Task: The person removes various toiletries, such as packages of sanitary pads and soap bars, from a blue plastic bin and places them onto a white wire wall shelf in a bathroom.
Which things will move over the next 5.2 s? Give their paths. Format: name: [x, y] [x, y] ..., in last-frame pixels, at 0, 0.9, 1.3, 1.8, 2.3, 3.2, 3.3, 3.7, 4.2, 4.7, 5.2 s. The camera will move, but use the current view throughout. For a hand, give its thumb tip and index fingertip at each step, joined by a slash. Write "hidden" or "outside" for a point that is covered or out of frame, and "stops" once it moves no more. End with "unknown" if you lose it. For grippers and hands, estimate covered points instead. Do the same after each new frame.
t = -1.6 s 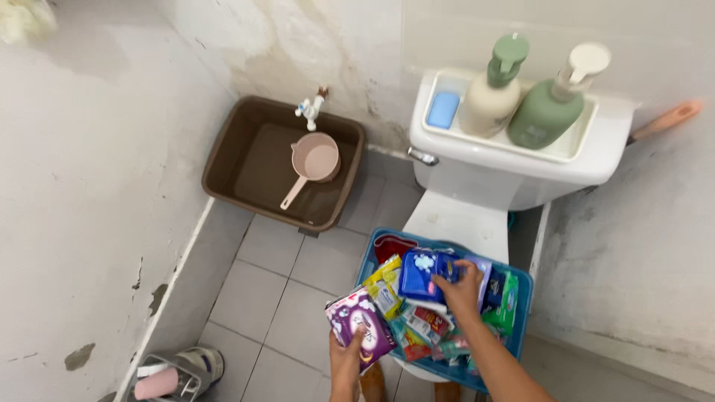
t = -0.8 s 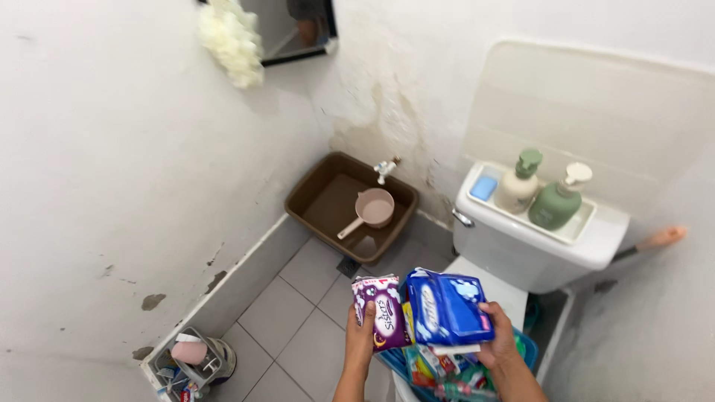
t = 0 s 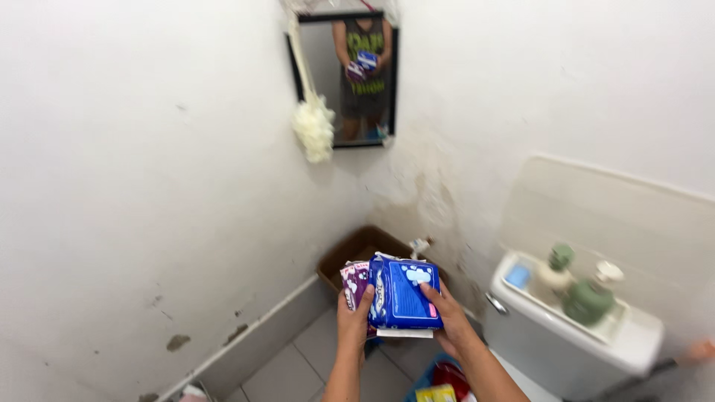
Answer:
magenta Sisters pad pack: [356, 286] [274, 169] [294, 101] outside outside outside outside outside outside outside outside
bright blue Sisters pad pack: [406, 295] [328, 176] [337, 96] outside outside outside stops
left hand: [371, 288]/[361, 285] [262, 163]/[280, 162] [272, 90]/[290, 90] outside outside outside outside outside outside outside outside
right hand: [428, 284]/[419, 278] [335, 158]/[342, 160] [332, 80]/[360, 70] outside outside outside outside outside outside outside outside

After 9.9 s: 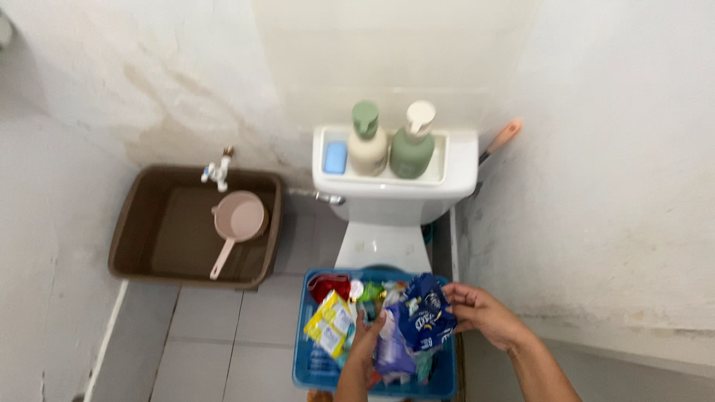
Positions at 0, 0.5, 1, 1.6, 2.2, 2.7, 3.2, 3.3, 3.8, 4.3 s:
crumpled navy blue pad pack: [425, 313] [483, 253] [525, 65] [421, 101] [436, 119] stops
lavender liner pack: [392, 344] [333, 337] [348, 316] [348, 316] [346, 315] [345, 314] [353, 317] [362, 319] [288, 342] [297, 380]
green liner pack: [429, 306] [429, 306] [429, 306] [429, 306] [429, 306] [426, 307] [391, 318] [375, 319] [252, 331] [262, 395]
left hand: [384, 314]/[377, 309] [334, 337]/[331, 326] [394, 181]/[385, 147] [392, 184]/[395, 153] [368, 248]/[361, 225] [348, 329]/[322, 317] [345, 328]/[348, 319] [353, 332]/[345, 318] [308, 368]/[257, 335] [255, 382]/[257, 354]
right hand: [447, 308]/[437, 301] [524, 250]/[510, 242] [537, 113]/[543, 96] [445, 123]/[452, 111] [461, 141]/[471, 116] [418, 322]/[440, 310] [392, 333]/[406, 300] [379, 329]/[387, 299] [294, 336]/[304, 303] [312, 349]/[307, 315]

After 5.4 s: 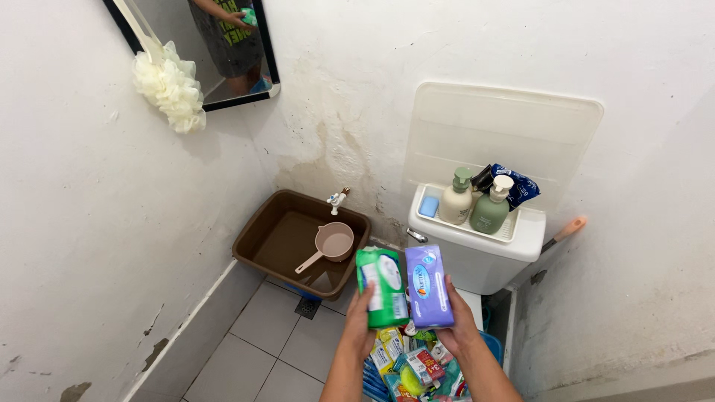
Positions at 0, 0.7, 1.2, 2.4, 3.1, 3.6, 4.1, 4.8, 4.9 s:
lavender liner pack: [429, 286] [433, 281] [414, 280] [161, 208] outside outside outside outside outside
green liner pack: [382, 287] [388, 277] [378, 282] [99, 205] outside outside outside outside outside
left hand: [371, 284]/[375, 278] [392, 280]/[367, 257] [391, 287]/[359, 255] [138, 215]/[145, 197] outside unknown
right hand: [450, 278]/[427, 278] [444, 276]/[426, 273] [423, 273]/[423, 251] [175, 190]/[183, 187] outside outside outside outside outside

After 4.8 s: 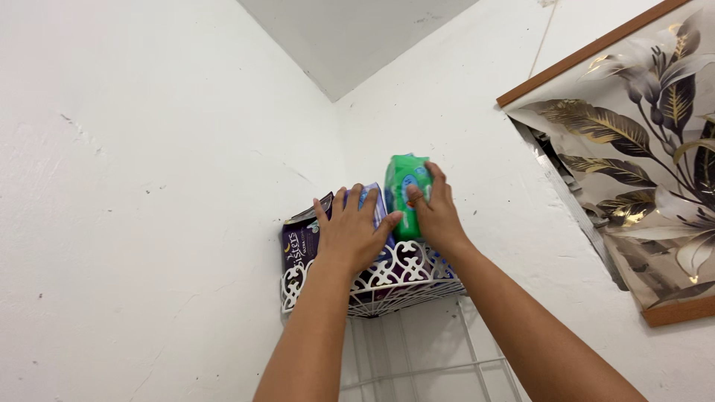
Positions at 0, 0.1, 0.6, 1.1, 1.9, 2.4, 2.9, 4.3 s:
green liner pack: [408, 198] [404, 197] [398, 202] [409, 223] [406, 232] [414, 245] [408, 239] [409, 231]
left hand: [383, 216]/[373, 184] [392, 219]/[378, 193] [410, 236]/[407, 202] [398, 234]/[404, 219] [412, 245]/[404, 227] [419, 239]/[408, 250] [414, 231]/[394, 190] [411, 254]/[399, 216]
right hand: [410, 185]/[430, 163] [407, 187]/[424, 164] [400, 202]/[412, 173] [417, 236]/[422, 189] [392, 201]/[392, 197] [390, 198]/[399, 218] [410, 198]/[403, 198] [426, 215]/[427, 217]

